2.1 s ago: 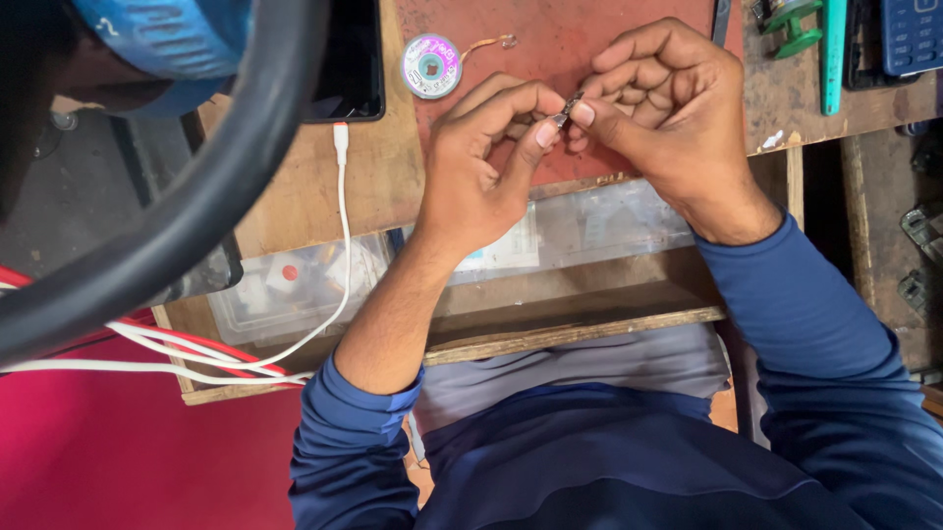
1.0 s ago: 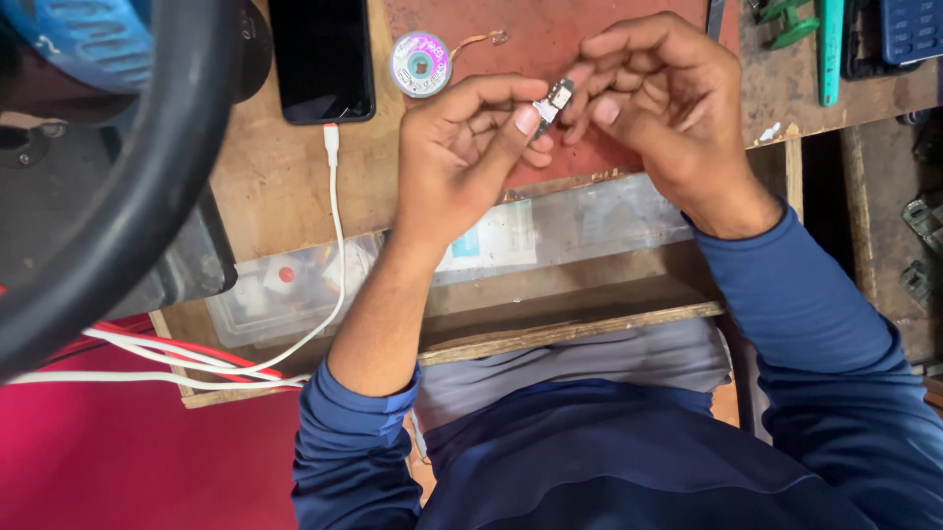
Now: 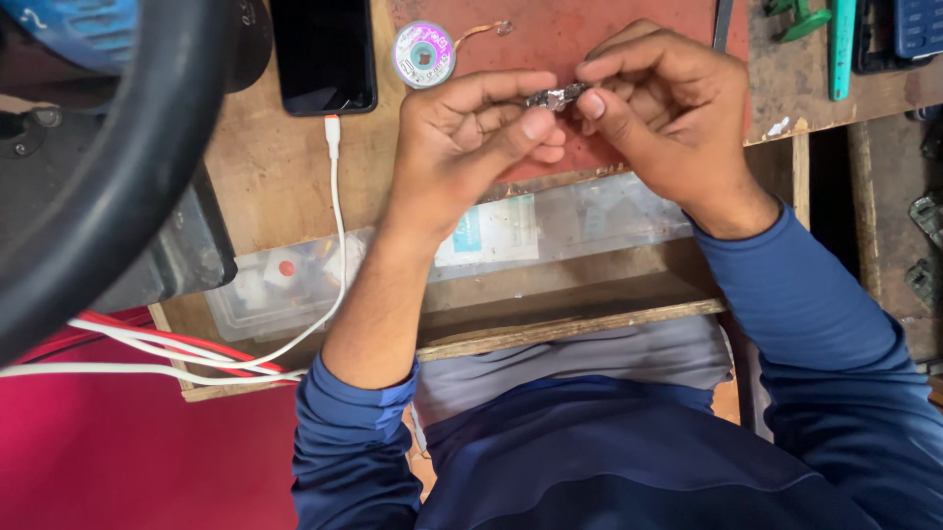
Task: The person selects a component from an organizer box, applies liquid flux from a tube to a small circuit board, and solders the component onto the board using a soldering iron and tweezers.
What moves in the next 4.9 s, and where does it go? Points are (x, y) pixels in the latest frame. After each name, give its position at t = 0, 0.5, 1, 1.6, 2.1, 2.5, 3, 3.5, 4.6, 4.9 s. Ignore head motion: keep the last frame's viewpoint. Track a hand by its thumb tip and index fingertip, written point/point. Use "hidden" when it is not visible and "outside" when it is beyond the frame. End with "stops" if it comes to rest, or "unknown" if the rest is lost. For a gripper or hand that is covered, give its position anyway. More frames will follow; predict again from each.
small circuit board: (554, 99) (559, 112) (558, 118) (565, 116) (565, 114) (565, 113) (551, 112) (555, 115) stops
black tweezers: (722, 24) (722, 24) (722, 24) (722, 24) (722, 24) (722, 24) (722, 24) hidden hidden (508, 114)
left hand: (532, 115)/(548, 82) (552, 124)/(554, 96) (556, 128)/(556, 101) (555, 130)/(560, 108) (555, 129)/(560, 99) (556, 125)/(559, 103) (547, 140)/(551, 124) (534, 136)/(552, 111) (548, 159)/(558, 142) (525, 111)/(507, 84)
right hand: (589, 96)/(584, 78) (583, 116)/(581, 110) (580, 124)/(577, 118) (597, 117)/(589, 63) (599, 114)/(597, 79) (610, 107)/(606, 68) (804, 23)/(805, 8) (735, 43)/(750, 40) (604, 189)/(652, 151) unknown

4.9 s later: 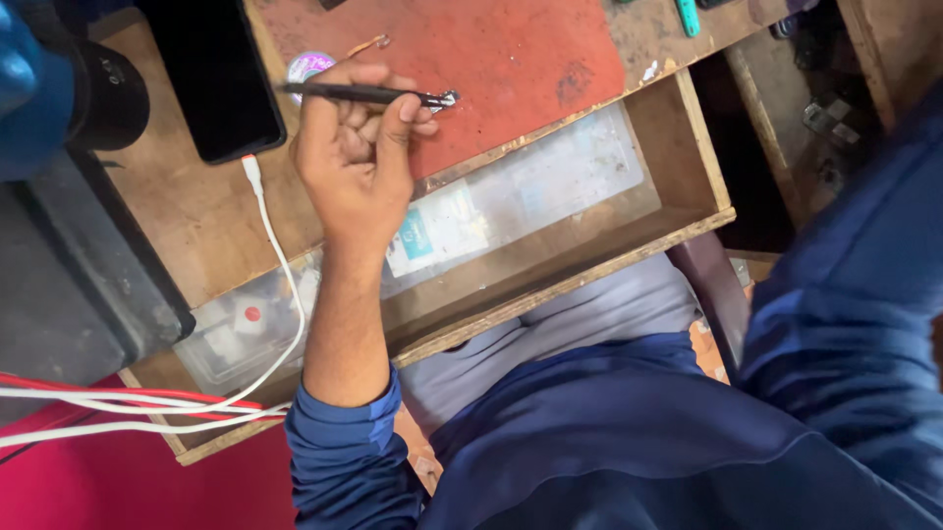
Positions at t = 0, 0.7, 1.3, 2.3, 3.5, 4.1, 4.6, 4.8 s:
black tweezers: (365, 94) (382, 93) (377, 95) (375, 92) (389, 92) (395, 97) (381, 101) (373, 103)
soldering iron: hidden hidden (752, 82) (729, 234) hidden hidden hidden (806, 8)
left hand: (412, 97)/(388, 76) (420, 99)/(404, 79) (414, 101)/(398, 78) (426, 100)/(408, 79) (433, 97)/(414, 81) (433, 99)/(418, 90) (417, 99)/(409, 97) (412, 102)/(406, 98)

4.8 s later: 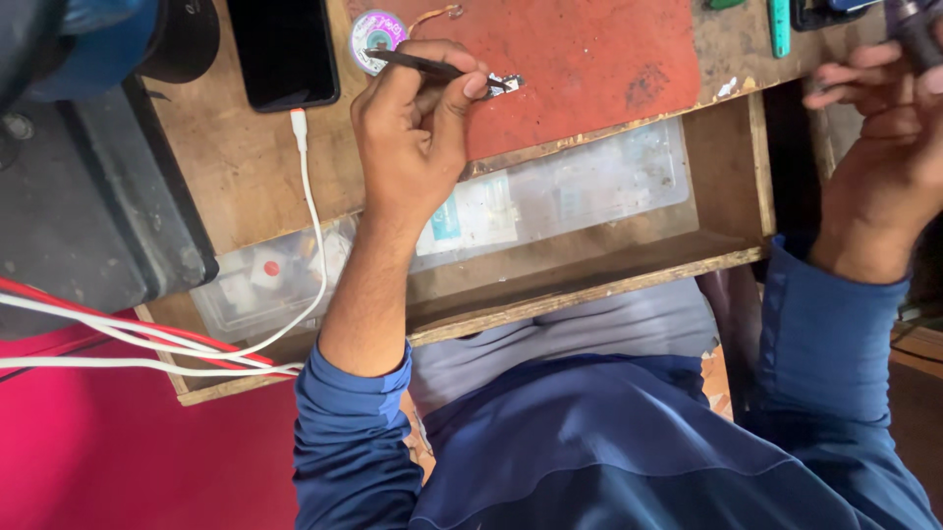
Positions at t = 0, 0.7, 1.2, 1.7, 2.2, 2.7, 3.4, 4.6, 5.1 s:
soldering iron: (917, 37) outside outside outside (758, 130) (658, 161) (649, 169) (632, 180) (633, 179)
right hand: (942, 100)/(893, 60) outside outside outside (674, 74)/(674, 77) (573, 112)/(583, 102) (560, 114)/(574, 103) (555, 122)/(572, 111) (556, 121)/(571, 106)

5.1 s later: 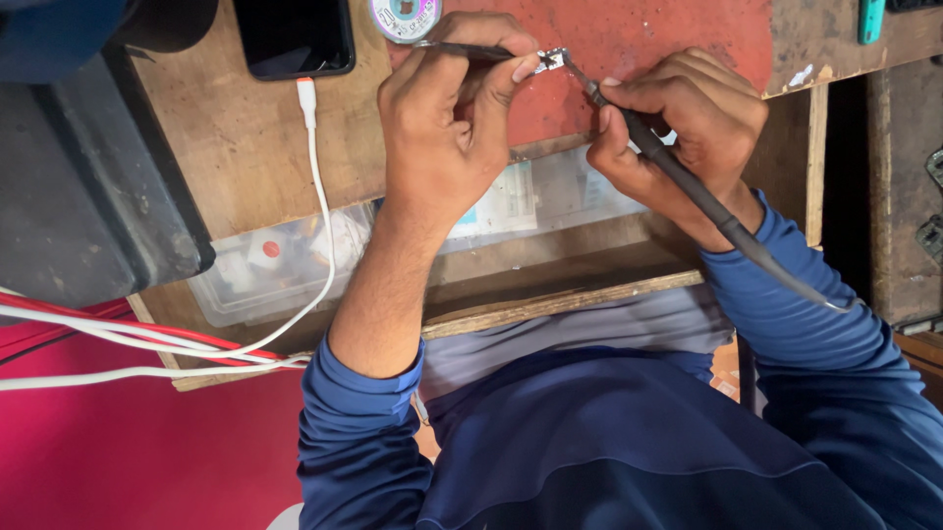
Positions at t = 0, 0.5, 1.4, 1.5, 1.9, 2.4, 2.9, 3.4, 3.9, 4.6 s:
soldering iron: (685, 180) (681, 182) (696, 178) stops
left hand: (527, 55)/(515, 47) (526, 54)/(513, 46) (522, 53)/(512, 46) (519, 52)/(509, 49) (513, 50)/(509, 42) (514, 51)/(507, 44) (515, 51)/(505, 46) (528, 58)/(518, 53) (533, 60)/(514, 65) (534, 58)/(507, 72)

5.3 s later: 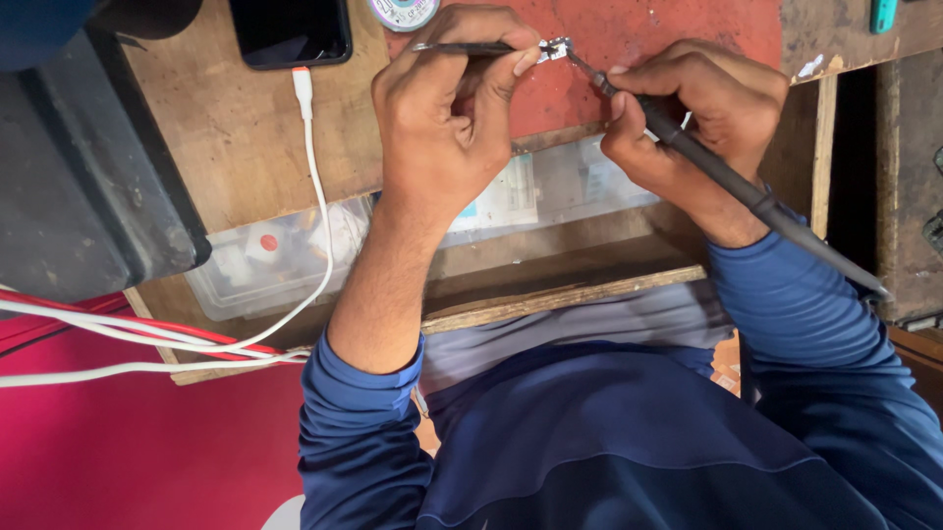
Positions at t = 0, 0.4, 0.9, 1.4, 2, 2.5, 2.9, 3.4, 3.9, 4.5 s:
small circuit board: (550, 50) (550, 50) (550, 50) (550, 50) (529, 52) (565, 37) (570, 44) stops
black tweezers: (477, 49) (478, 48) (476, 50) (474, 46) (354, 49) (430, 32) (464, 40) stops
soldering iron: (710, 163) (705, 169) (709, 162) (738, 143) (567, 131) (641, 121) (734, 131) (740, 136) (740, 130) (747, 124)
left hand: (528, 45)/(507, 57) (528, 45)/(507, 58) (529, 45)/(513, 53) (518, 41)/(507, 35) (416, 31)/(383, 4) (486, 28)/(469, 13) (513, 40)/(503, 32) stops
right hand: (619, 92)/(633, 83) (609, 96)/(621, 79) (612, 86)/(627, 73) (674, 54)/(673, 36) (514, 72)/(547, 25) (589, 64)/(603, 29) (635, 59)/(651, 33) (629, 81)/(636, 72) stops

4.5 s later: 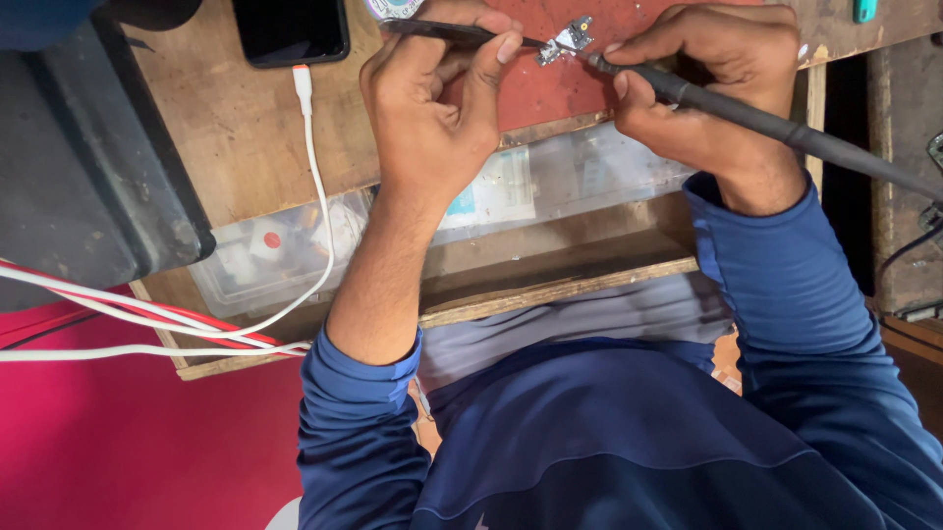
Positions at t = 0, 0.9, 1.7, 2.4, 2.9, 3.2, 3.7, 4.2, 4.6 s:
soldering iron: (740, 113) (741, 98) (769, 96) hidden hidden hidden outside (764, 123) (744, 120)
right hand: (625, 73)/(627, 62) (626, 70)/(621, 50) (652, 39)/(666, 28) outside outside outside outside (642, 83)/(649, 64) (627, 85)/(634, 64)

